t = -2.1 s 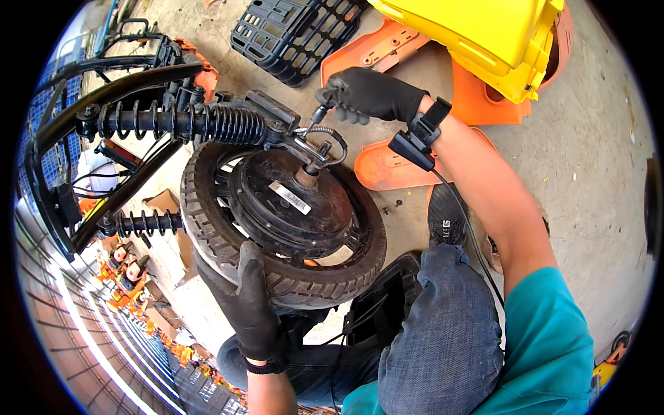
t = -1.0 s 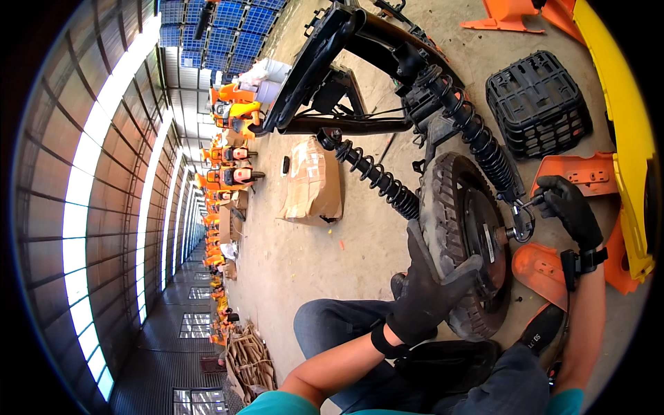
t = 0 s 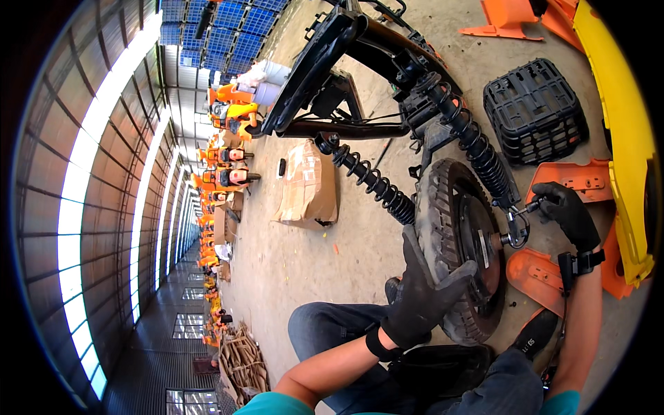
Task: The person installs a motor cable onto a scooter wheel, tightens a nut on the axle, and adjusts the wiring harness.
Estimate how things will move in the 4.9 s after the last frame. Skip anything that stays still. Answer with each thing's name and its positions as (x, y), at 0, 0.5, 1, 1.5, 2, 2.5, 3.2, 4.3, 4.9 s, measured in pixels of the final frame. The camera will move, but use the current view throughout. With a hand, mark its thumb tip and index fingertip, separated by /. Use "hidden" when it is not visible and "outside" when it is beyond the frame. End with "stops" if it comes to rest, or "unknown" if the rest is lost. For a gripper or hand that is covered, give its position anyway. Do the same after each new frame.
motor cable with black cylindrical connector: (527, 210) (518, 204) (523, 204) (524, 203) (516, 206) (513, 209) (513, 214) (508, 211) (507, 206)
left hand: (469, 276)/(436, 226) (455, 270)/(425, 222) (452, 267)/(419, 219) (455, 266)/(421, 218) (453, 267)/(419, 220) (453, 267)/(417, 220) (449, 266)/(421, 221) (441, 259)/(421, 220) (445, 255)/(432, 225)
right hand: (544, 201)/(537, 195) (537, 204)/(532, 200) (538, 202)/(531, 193) (535, 197)/(530, 197) (528, 209)/(524, 195) (525, 204)/(527, 195) (522, 205)/(524, 202) (520, 200)/(524, 197) (525, 208)/(522, 202)

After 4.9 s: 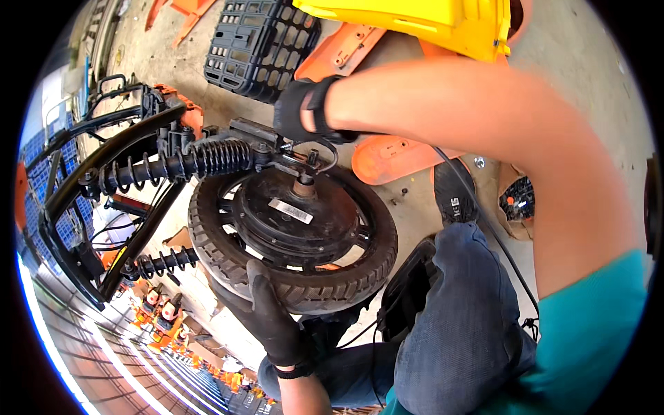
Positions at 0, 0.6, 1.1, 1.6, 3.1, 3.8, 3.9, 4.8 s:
left hand: (248, 272)/(225, 255) (256, 273)/(215, 261) (255, 272)/(220, 256) (255, 273)/(220, 257) (250, 283)/(235, 262) stops
right hand: (312, 127)/(306, 125) (288, 123)/(303, 132) (286, 122)/(301, 121) (281, 125)/(302, 121) (277, 129)/(308, 133) (279, 136)/(309, 133) (281, 136)/(309, 133) (282, 129)/(295, 136)

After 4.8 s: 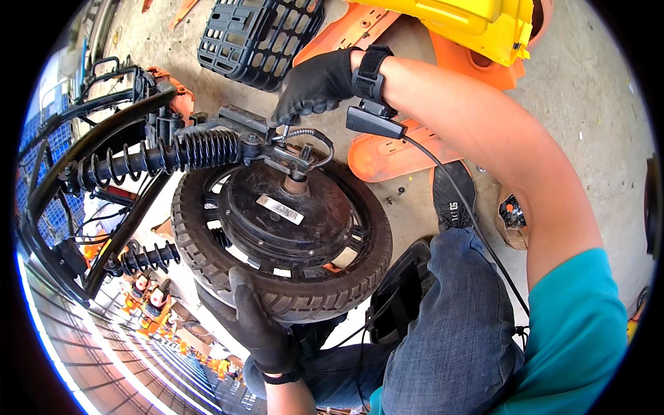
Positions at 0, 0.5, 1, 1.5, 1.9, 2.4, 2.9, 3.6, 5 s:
motor cable with black cylindrical connector: (287, 129) (289, 129) (288, 130) (288, 130) (288, 131) (289, 130) (288, 134) (302, 121) (321, 112)
left hand: (238, 285)/(218, 262) (236, 283)/(219, 261) (241, 282)/(211, 260) (240, 283)/(216, 262) (239, 282)/(214, 259) (242, 284)/(219, 261) (237, 283)/(217, 258) (254, 267)/(204, 254) (270, 263)/(204, 260)
right hand: (278, 118)/(291, 126) (292, 125)/(299, 126) (284, 125)/(302, 127) (282, 125)/(304, 130) (288, 131)/(301, 125) (290, 134)/(299, 124) (274, 128)/(296, 132) (297, 96)/(308, 102) (324, 94)/(316, 89)

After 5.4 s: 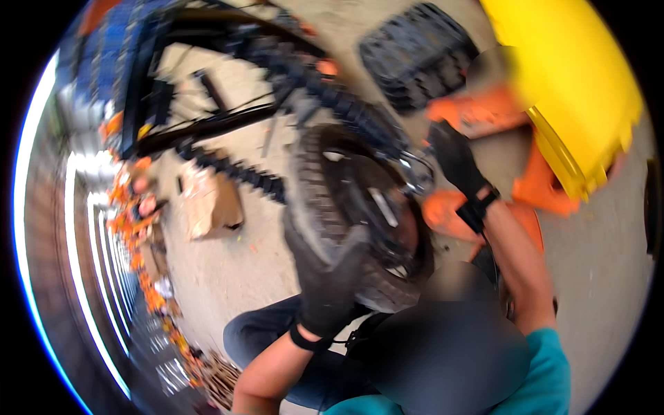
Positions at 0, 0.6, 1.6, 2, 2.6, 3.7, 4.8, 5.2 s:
left hand: (361, 236)/(304, 204) (324, 240)/(296, 208) (316, 244)/(314, 217) (323, 244)/(303, 212) (283, 253)/(290, 224) (278, 250)/(264, 216) (324, 274)/(313, 244) (321, 276)/(312, 248)
right hand: (435, 145)/(430, 127) (419, 131)/(425, 149) (415, 138)/(415, 132) (441, 115)/(418, 137) (523, 237)/(516, 234) (529, 299)/(538, 285) (523, 303)/(528, 290) (519, 303)/(521, 297)

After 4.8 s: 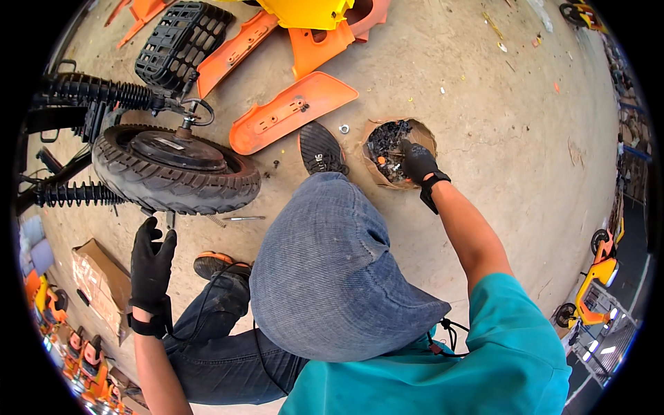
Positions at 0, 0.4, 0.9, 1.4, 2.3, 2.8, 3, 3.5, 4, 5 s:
thin metal screwdriver: (244, 218) (244, 218) (244, 218) (244, 218) (244, 218) (244, 218) (244, 218) (244, 218) (244, 218) (234, 239)
left hand: (171, 235)/(154, 219) (173, 241)/(157, 224) (161, 235)/(149, 222) (161, 240)/(152, 229) (164, 239)/(156, 228) (168, 239)/(159, 230) (169, 243)/(158, 230) (179, 241)/(165, 231) (191, 224)/(180, 226) (251, 251)/(253, 250)
right hand: (407, 159)/(402, 147) (401, 161)/(401, 156) (403, 151)/(406, 151) (400, 156)/(402, 154) (406, 154)/(400, 149) (404, 158)/(404, 151) (402, 160)/(403, 156) (401, 158)/(405, 156) (392, 148)/(395, 146) (287, 122)/(289, 116)

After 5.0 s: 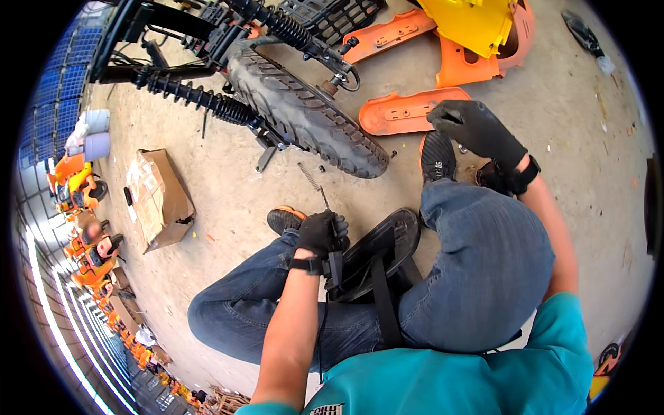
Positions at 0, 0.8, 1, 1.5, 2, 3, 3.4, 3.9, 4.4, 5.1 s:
thin metal screwdriver: (327, 205) (393, 51) (392, 49) (369, 58) (367, 55) (360, 60) (361, 58) (344, 56) hidden hidden
left hand: (339, 223)/(340, 223) outside outside (353, 44)/(351, 50) (343, 40)/(346, 44) (346, 40)/(350, 43) (349, 45)/(351, 48) (344, 44)/(341, 46) (348, 49)/(339, 41) (349, 50)/(336, 40)
right hand: (439, 123)/(438, 118) (381, 23)/(376, 39) (386, 51)/(387, 60) (374, 64)/(369, 81) (372, 62)/(369, 76) (366, 67)/(360, 68) (362, 64)/(359, 62) (350, 62)/(348, 58) (336, 53)/(334, 51) (345, 60)/(343, 57)

